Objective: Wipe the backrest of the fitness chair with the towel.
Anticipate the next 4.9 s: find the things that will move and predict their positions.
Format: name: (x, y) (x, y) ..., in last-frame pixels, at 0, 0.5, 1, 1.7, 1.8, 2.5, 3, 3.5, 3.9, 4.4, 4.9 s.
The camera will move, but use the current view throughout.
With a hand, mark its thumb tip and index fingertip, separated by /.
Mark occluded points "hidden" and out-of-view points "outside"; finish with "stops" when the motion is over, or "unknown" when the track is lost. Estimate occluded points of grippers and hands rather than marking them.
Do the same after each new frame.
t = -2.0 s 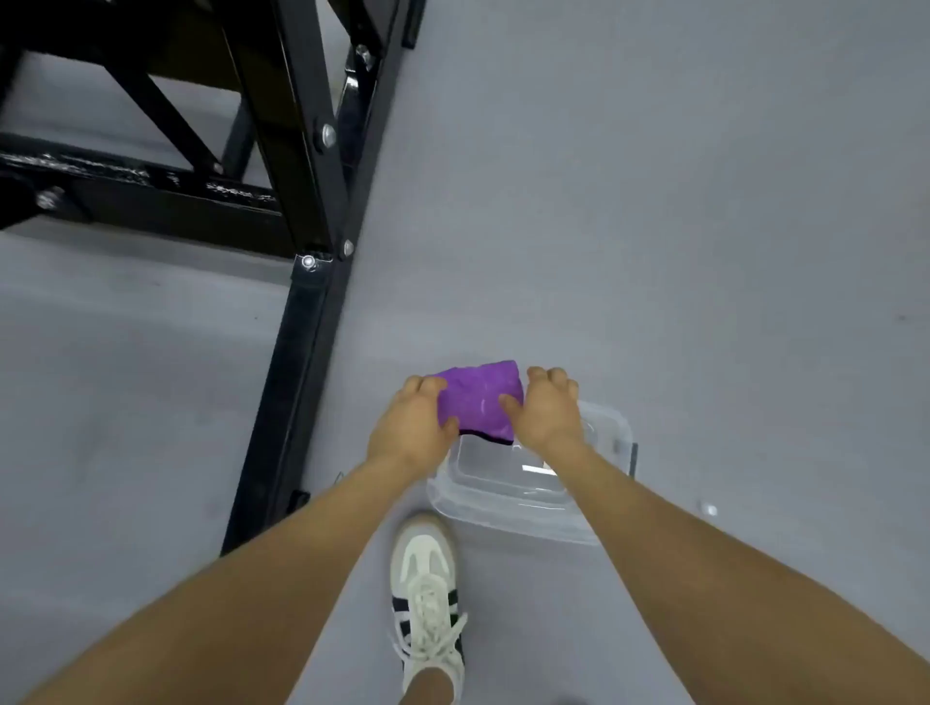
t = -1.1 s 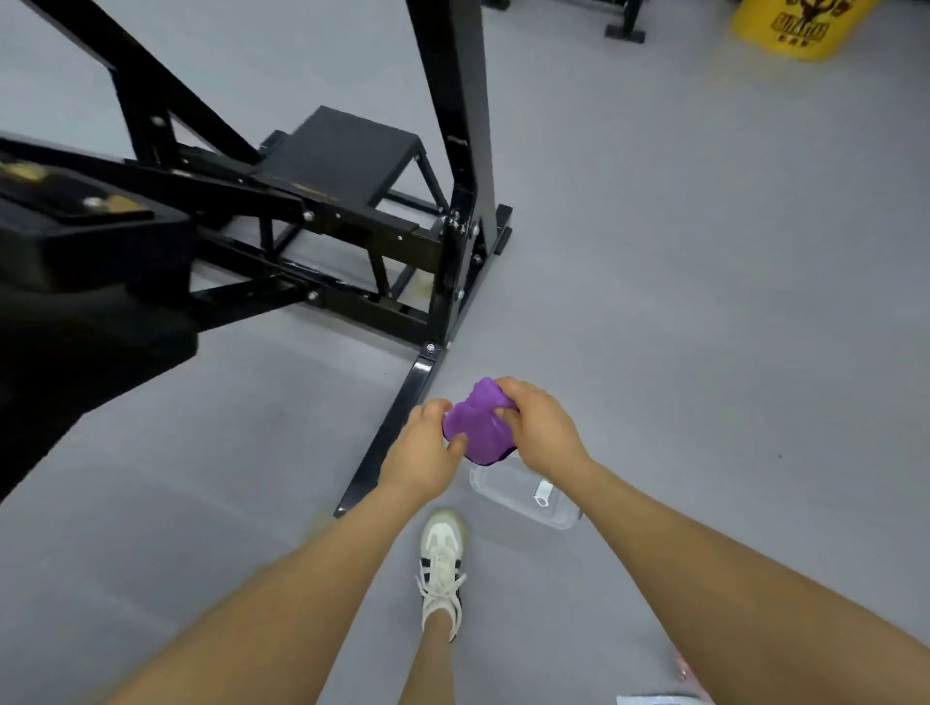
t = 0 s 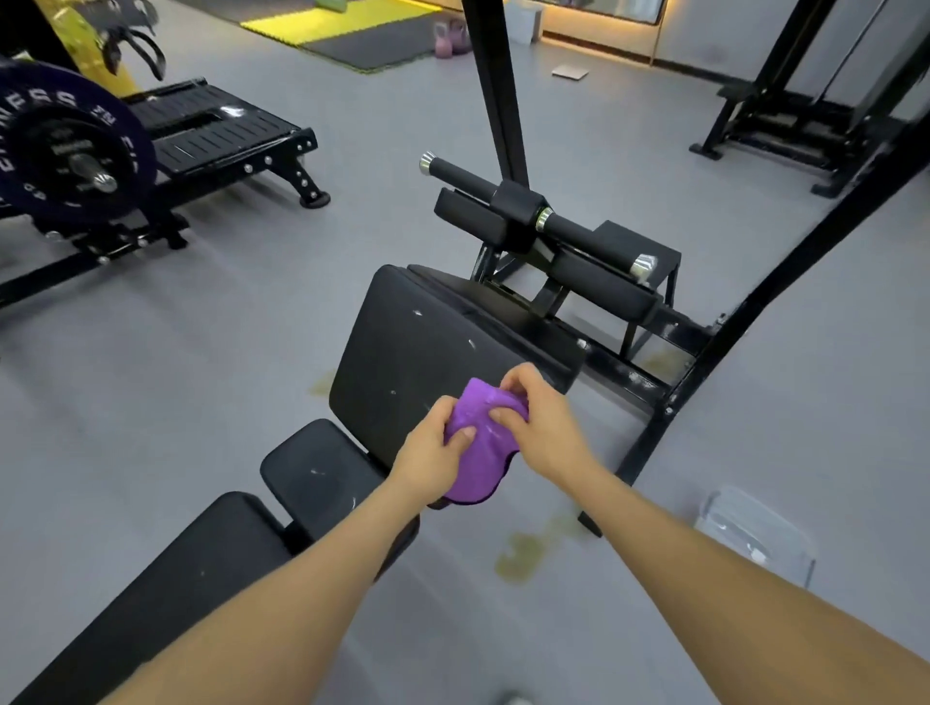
purple towel: (481, 440) (490, 368) (489, 368) (473, 349) (443, 325) (408, 312) (400, 309) (393, 302) (373, 291) (386, 297) (389, 296)
left hand: (471, 425)/(469, 426) (471, 367)/(473, 353) (427, 364)/(405, 333) (430, 369)/(410, 332) (430, 369)/(410, 332) (393, 342)/(380, 310) stops
right hand: (495, 405)/(501, 396) (510, 343)/(502, 330) (486, 386)/(500, 340) (481, 348)/(471, 315) (452, 319)/(444, 291) (420, 318)/(406, 284) (411, 319)/(396, 285) (403, 305)/(388, 277) (381, 286)/(366, 264) (390, 301)/(381, 279) (394, 293)/(391, 274)

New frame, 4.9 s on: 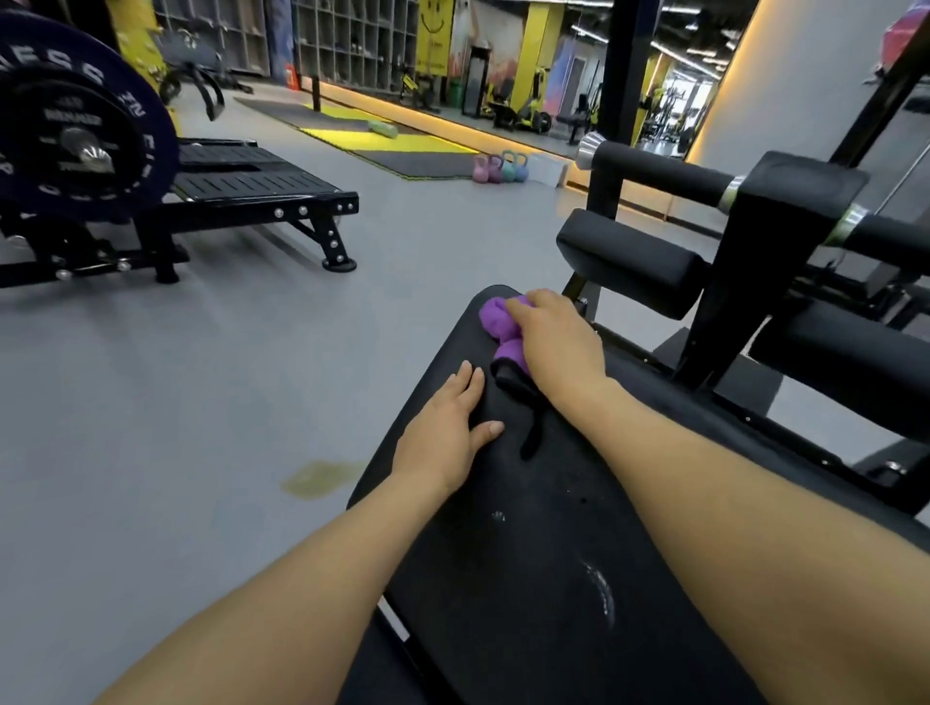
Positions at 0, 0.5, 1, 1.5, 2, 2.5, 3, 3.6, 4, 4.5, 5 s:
purple towel: (504, 329) (488, 315) (476, 326) (489, 309) (493, 307) (555, 301) (555, 326) (541, 344) (601, 344) (596, 344) (548, 363)
left hand: (500, 414)/(481, 355) (497, 418)/(482, 357) (445, 458)/(430, 393) (444, 460)/(430, 394) (444, 460)/(430, 394) (442, 458)/(430, 393) (441, 458)/(428, 393) stops
right hand: (518, 323)/(513, 294) (507, 308)/(489, 279) (495, 316)/(479, 302) (507, 322)/(495, 293) (515, 321)/(499, 288) (569, 319)/(574, 280) (571, 342)/(566, 299) (559, 366)/(553, 324) (620, 368)/(616, 318) (607, 372)/(619, 325) (564, 383)/(559, 339)

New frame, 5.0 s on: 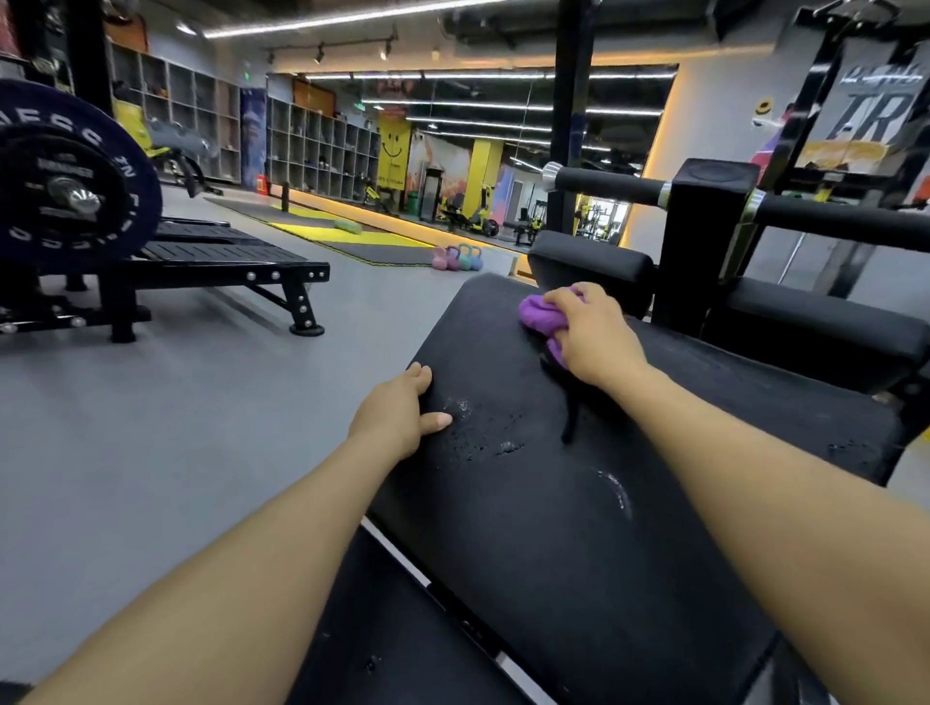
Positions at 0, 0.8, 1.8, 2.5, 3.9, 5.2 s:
purple towel: (542, 318) (403, 398) (371, 424) (343, 482) (400, 431) (448, 462)
left hand: (446, 413)/(426, 358) (375, 487)/(370, 442) (353, 493)/(356, 463) (313, 509)/(320, 509) (316, 505)/(318, 502) (439, 458)/(416, 432)
right hand: (558, 333)/(550, 298) (420, 416)/(395, 390) (398, 426)/(363, 407) (354, 484)/(344, 477) (419, 434)/(405, 419) (446, 465)/(437, 394)

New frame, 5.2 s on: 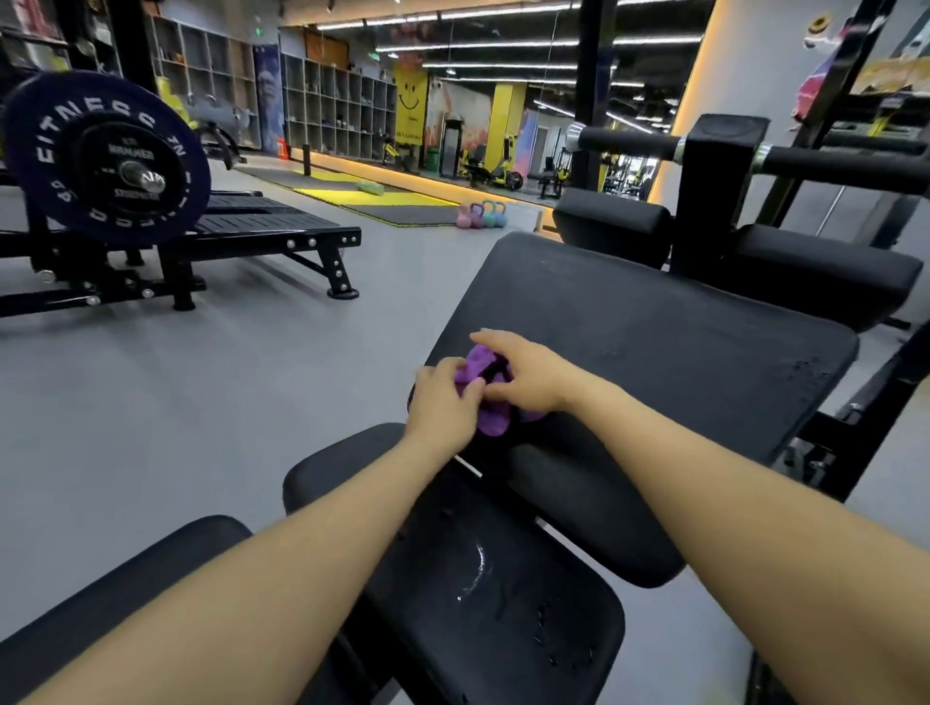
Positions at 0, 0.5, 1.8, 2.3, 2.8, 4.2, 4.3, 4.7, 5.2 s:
purple towel: (487, 387) (527, 348) (600, 325) (573, 304) (615, 314) (703, 283) (706, 285) (787, 316) (792, 329)
left hand: (481, 383)/(461, 366) (516, 361)/(524, 331) (574, 333)/(605, 328) (596, 302)/(571, 282) (601, 316)/(619, 311) (710, 282)/(720, 261) (714, 288)/(729, 266) (794, 312)/(807, 290) (804, 330)/(818, 309)
right hand: (486, 388)/(476, 336) (659, 338)/(641, 318) (702, 328)/(698, 311) (695, 327)/(692, 308) (718, 318)/(711, 305) (756, 297)/(744, 292) (797, 301)/(776, 301) (837, 321)/(819, 325) (833, 329)/(813, 324)

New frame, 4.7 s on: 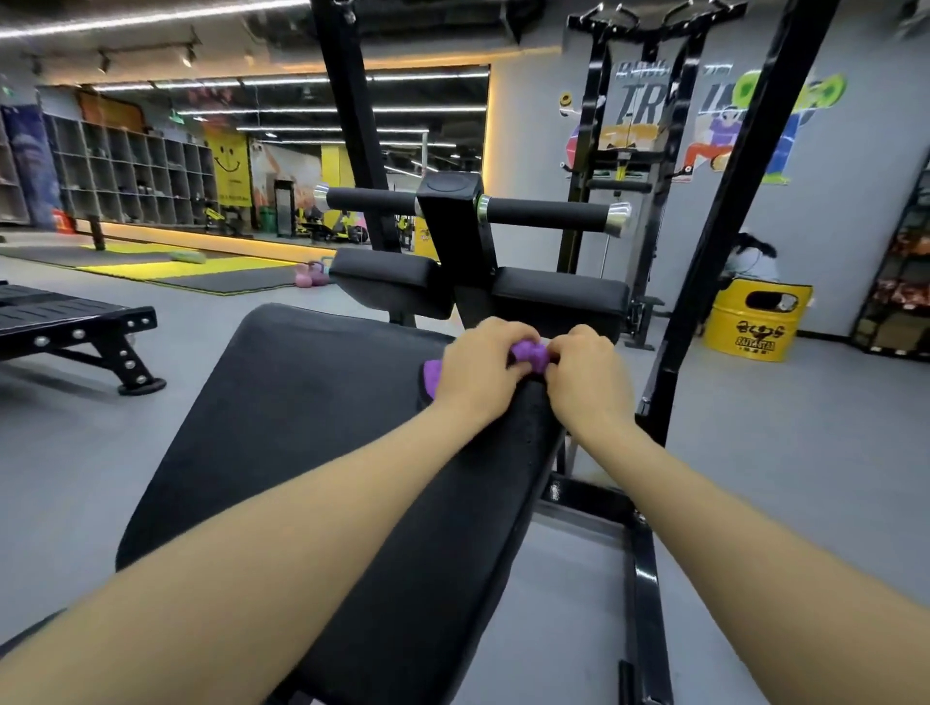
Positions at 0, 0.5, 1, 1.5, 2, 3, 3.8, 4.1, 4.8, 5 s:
purple towel: (520, 358) (525, 370) (526, 382) (508, 389) (470, 394) (447, 426) (469, 405) (485, 373) (568, 407) (560, 371)
left hand: (524, 353)/(531, 329) (533, 371)/(542, 347) (529, 380)/(537, 355) (505, 388)/(518, 360) (472, 393)/(480, 364) (452, 433)/(461, 401) (483, 394)/(479, 371) (493, 367)/(488, 344) (577, 404)/(584, 386) (573, 362)/(575, 345)
right hand: (560, 355)/(551, 360) (558, 363)/(546, 360) (563, 364)/(550, 345) (561, 364)/(546, 347) (545, 366)/(523, 348) (513, 390)/(491, 376) (568, 377)/(562, 349) (570, 382)/(570, 351) (573, 403)/(569, 359) (581, 405)/(570, 358)

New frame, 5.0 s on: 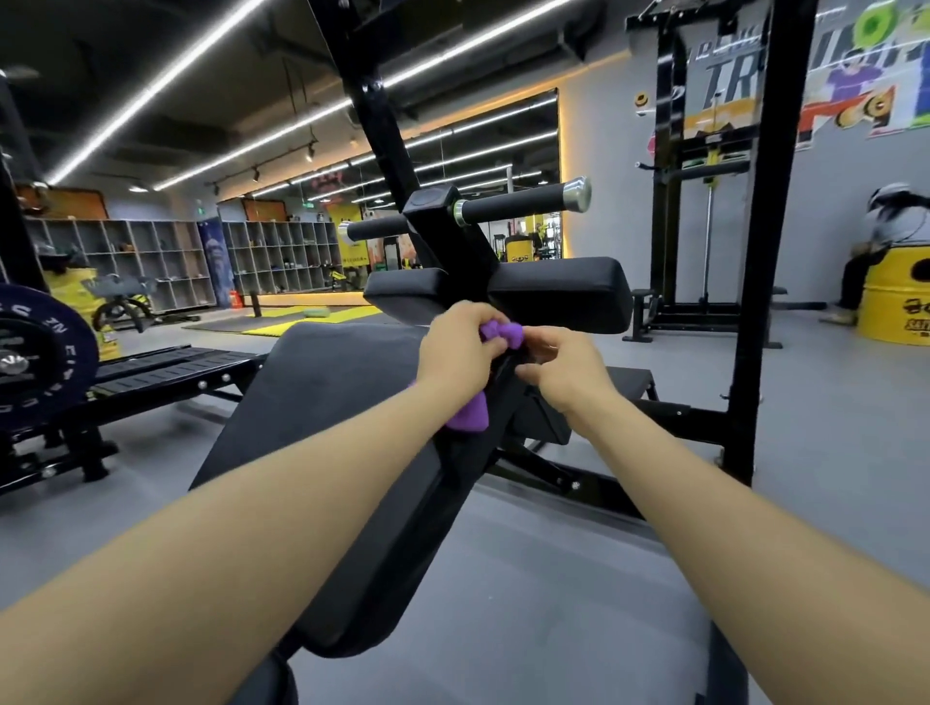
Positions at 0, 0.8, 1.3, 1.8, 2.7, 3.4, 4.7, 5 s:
purple towel: (496, 342) (462, 412) (476, 414) (466, 419) (413, 372) (393, 437) (345, 393) (390, 427)
left hand: (505, 331)/(511, 316) (465, 411)/(472, 401) (472, 414)/(482, 409) (465, 419)/(476, 412) (408, 366)/(409, 366) (394, 434)/(409, 429) (341, 379)/(346, 373) (398, 421)/(407, 405)
right hand: (520, 372)/(511, 330) (517, 370)/(515, 329) (524, 387)/(522, 343) (517, 366)/(511, 330) (492, 357)/(486, 333) (485, 363)/(478, 351) (452, 386)/(446, 368) (457, 381)/(446, 354)

